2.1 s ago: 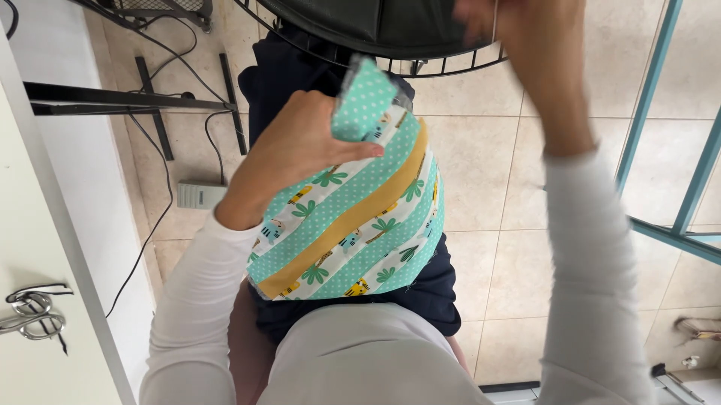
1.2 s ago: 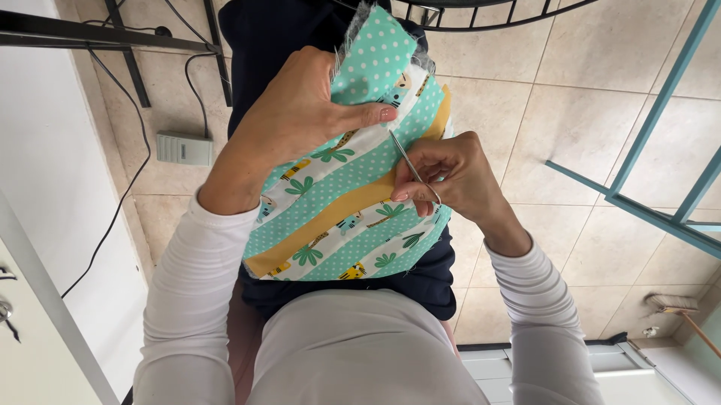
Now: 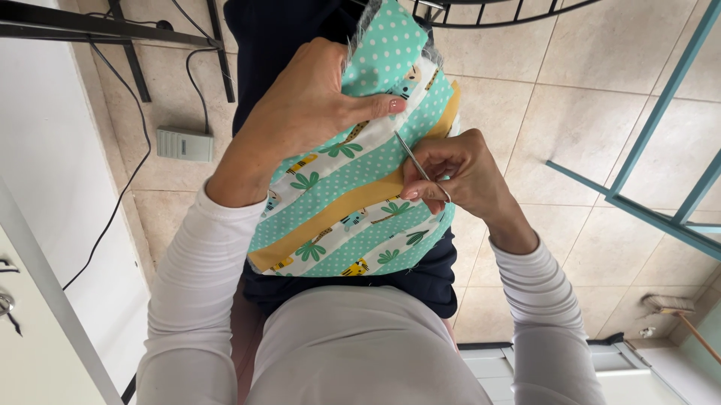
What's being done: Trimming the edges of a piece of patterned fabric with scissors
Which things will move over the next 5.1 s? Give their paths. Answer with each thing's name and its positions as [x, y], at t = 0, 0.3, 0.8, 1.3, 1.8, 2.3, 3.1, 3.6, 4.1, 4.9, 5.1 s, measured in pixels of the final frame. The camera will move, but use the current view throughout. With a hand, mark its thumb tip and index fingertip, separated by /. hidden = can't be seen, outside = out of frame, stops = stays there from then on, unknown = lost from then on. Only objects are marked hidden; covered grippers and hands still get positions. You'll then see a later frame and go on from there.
small metal scissors: [421, 170] [425, 165] [421, 167] [423, 165] [429, 160] [424, 164] [418, 168] [430, 157] [417, 169] [423, 165] [423, 165]
left hand: [405, 108]/[342, 101] [408, 108]/[345, 102] [397, 114]/[372, 86] [397, 114]/[375, 85] [399, 113]/[377, 85] [398, 112]/[380, 84] [398, 114]/[386, 83] [397, 111]/[377, 84] [401, 111]/[382, 83] [397, 117]/[394, 64] [397, 120]/[395, 63]
right hand: [399, 197]/[411, 192] [408, 190]/[413, 185] [405, 190]/[409, 189] [409, 184]/[411, 187] [416, 179]/[416, 182] [412, 185]/[412, 186] [405, 189]/[409, 191] [422, 174]/[416, 175] [405, 193]/[406, 194] [410, 186]/[412, 188] [411, 187]/[412, 188]

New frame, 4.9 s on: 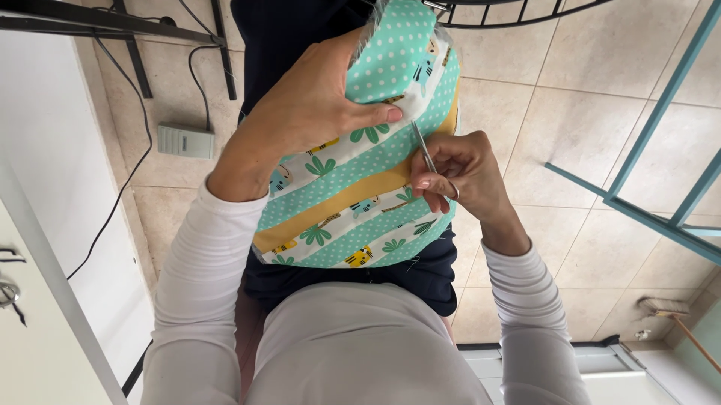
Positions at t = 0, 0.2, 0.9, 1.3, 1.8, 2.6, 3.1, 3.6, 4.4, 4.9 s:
mint, white and yellow striped patchwork fabric: [364, 168] [364, 168] [365, 169] [364, 169] [364, 169] [363, 168] [360, 168] [355, 176] [365, 175] [369, 189]
small metal scissors: [429, 162] [429, 162] [428, 163] [429, 164] [431, 164] [458, 144] [455, 146] [446, 139] hidden hidden
left hand: [405, 113]/[403, 61] [405, 117]/[404, 60] [405, 117]/[408, 55] [405, 118]/[408, 59] [406, 118]/[409, 61] [408, 114]/[409, 56] [408, 127]/[410, 57] [410, 143]/[417, 66] [388, 135]/[368, 113] [455, 92]/[388, 59]
right hand: [416, 181]/[418, 185] [417, 183]/[418, 185] [417, 185]/[416, 186] [417, 183]/[418, 186] [418, 184]/[417, 186] [426, 125]/[440, 113] [433, 120]/[434, 125] [415, 135]/[411, 134] unknown

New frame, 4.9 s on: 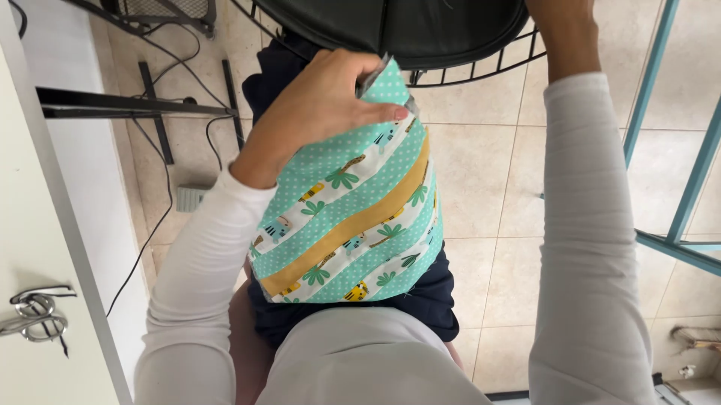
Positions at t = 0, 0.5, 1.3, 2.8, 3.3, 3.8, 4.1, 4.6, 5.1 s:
mint, white and yellow striped patchwork fabric: [351, 202] [349, 204] [438, 143] [319, 140] [337, 105] [343, 93] stops
small metal scissors: hidden hidden hidden [334, 242] [418, 157] [396, 181] [394, 184] [394, 183] [389, 180]
left hand: [414, 119]/[356, 97] [403, 134]/[401, 102] [346, 232]/[340, 232] [299, 211]/[297, 208] [363, 137]/[357, 121] [369, 143]/[366, 146] [373, 133]/[364, 133] [368, 132]/[362, 124] [367, 135]/[367, 125]

